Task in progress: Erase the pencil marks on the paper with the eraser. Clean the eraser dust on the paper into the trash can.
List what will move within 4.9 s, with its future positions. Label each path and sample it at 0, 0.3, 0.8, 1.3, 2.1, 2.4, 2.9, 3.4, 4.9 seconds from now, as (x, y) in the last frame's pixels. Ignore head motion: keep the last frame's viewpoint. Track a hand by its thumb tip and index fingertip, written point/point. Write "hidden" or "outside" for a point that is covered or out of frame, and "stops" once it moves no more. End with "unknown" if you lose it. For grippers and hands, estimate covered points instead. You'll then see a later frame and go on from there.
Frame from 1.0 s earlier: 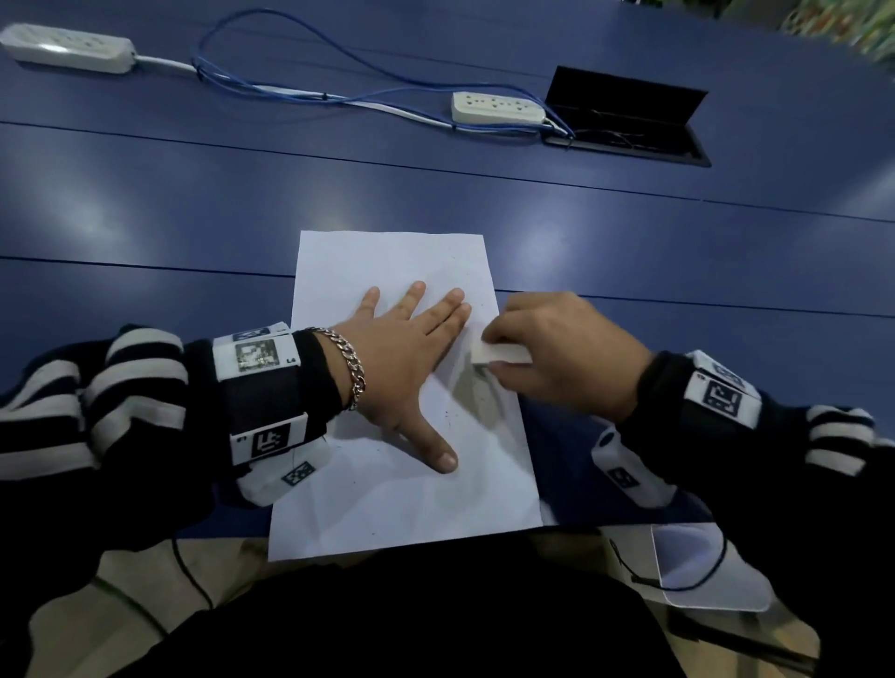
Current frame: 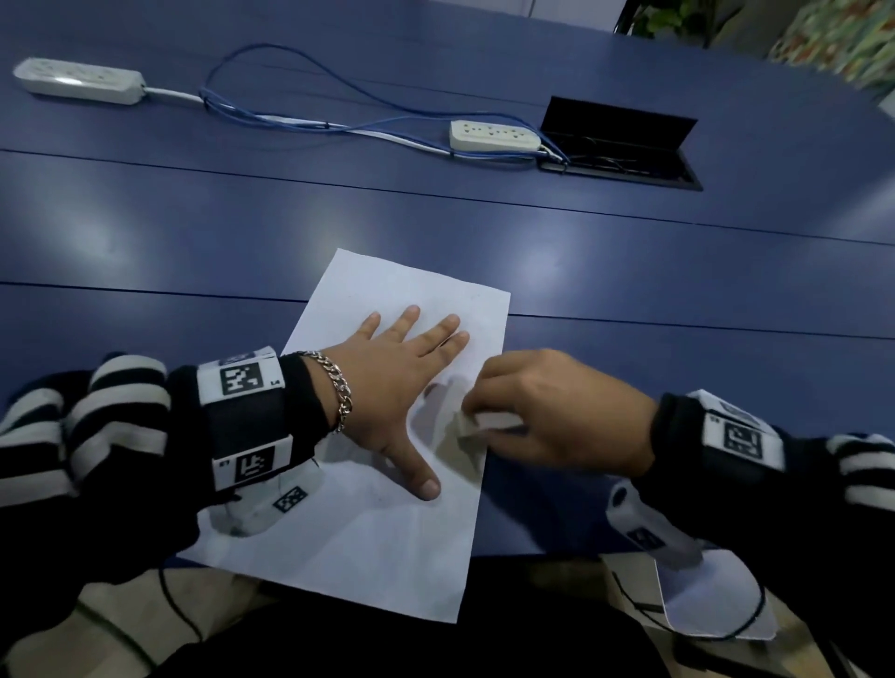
white sheet of paper: (378, 419) (379, 420) (407, 429) (411, 424) (413, 425) (408, 417) (406, 422) (430, 438) (708, 653)
white eraser: (491, 422) (485, 407) (488, 317) (483, 383) (531, 348) (625, 395) (636, 413) stops
left hand: (432, 494)/(462, 330) (436, 494)/(459, 327) (440, 445)/(442, 308) (452, 463)/(456, 313) (447, 459)/(460, 312) (395, 273)/(377, 235) (386, 301)/(363, 265) (392, 316)/(369, 292) (690, 659)/(701, 653)
right hand: (480, 439)/(486, 428) (470, 422)/(484, 414) (477, 326)/(483, 314) (464, 392)/(481, 389) (514, 347)/(528, 341) (610, 393)/(625, 405) (487, 592)/(452, 540) (544, 592)/(499, 554) (787, 658)/(777, 641)

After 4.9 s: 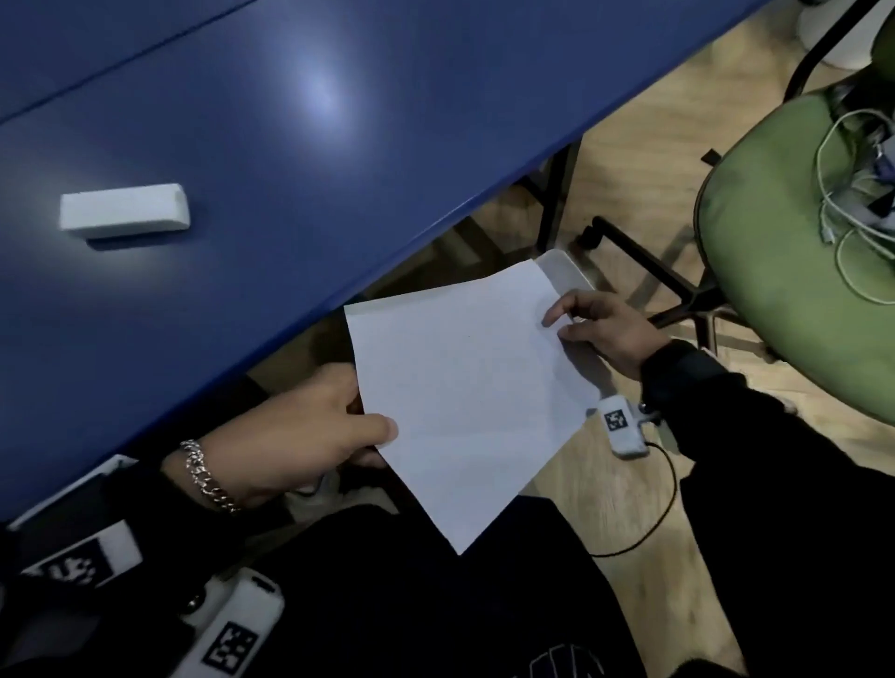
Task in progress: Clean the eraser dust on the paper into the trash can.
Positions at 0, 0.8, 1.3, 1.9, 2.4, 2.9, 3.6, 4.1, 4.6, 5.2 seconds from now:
white sheet of paper: (468, 389) (490, 324) (493, 322) (489, 331) (468, 326) (478, 325) (474, 353) (474, 347) (536, 368) (11, 369)
left hand: (400, 426)/(420, 409) (437, 344)/(461, 334) (440, 346)/(464, 335) (440, 348)/(464, 335) (415, 340)/(433, 337) (446, 332)/(446, 332) (425, 351)/(448, 334) (416, 345)/(435, 337) (424, 405)/(425, 390) outside
right hand: (564, 332)/(550, 325) (500, 378)/(478, 343) (514, 354)/(499, 322) (486, 299)/(490, 271) (533, 313)/(534, 309) (524, 284)/(532, 266) (475, 338)/(465, 317) (535, 326)/(524, 331) (667, 324)/(644, 319) (342, 216)/(323, 214)

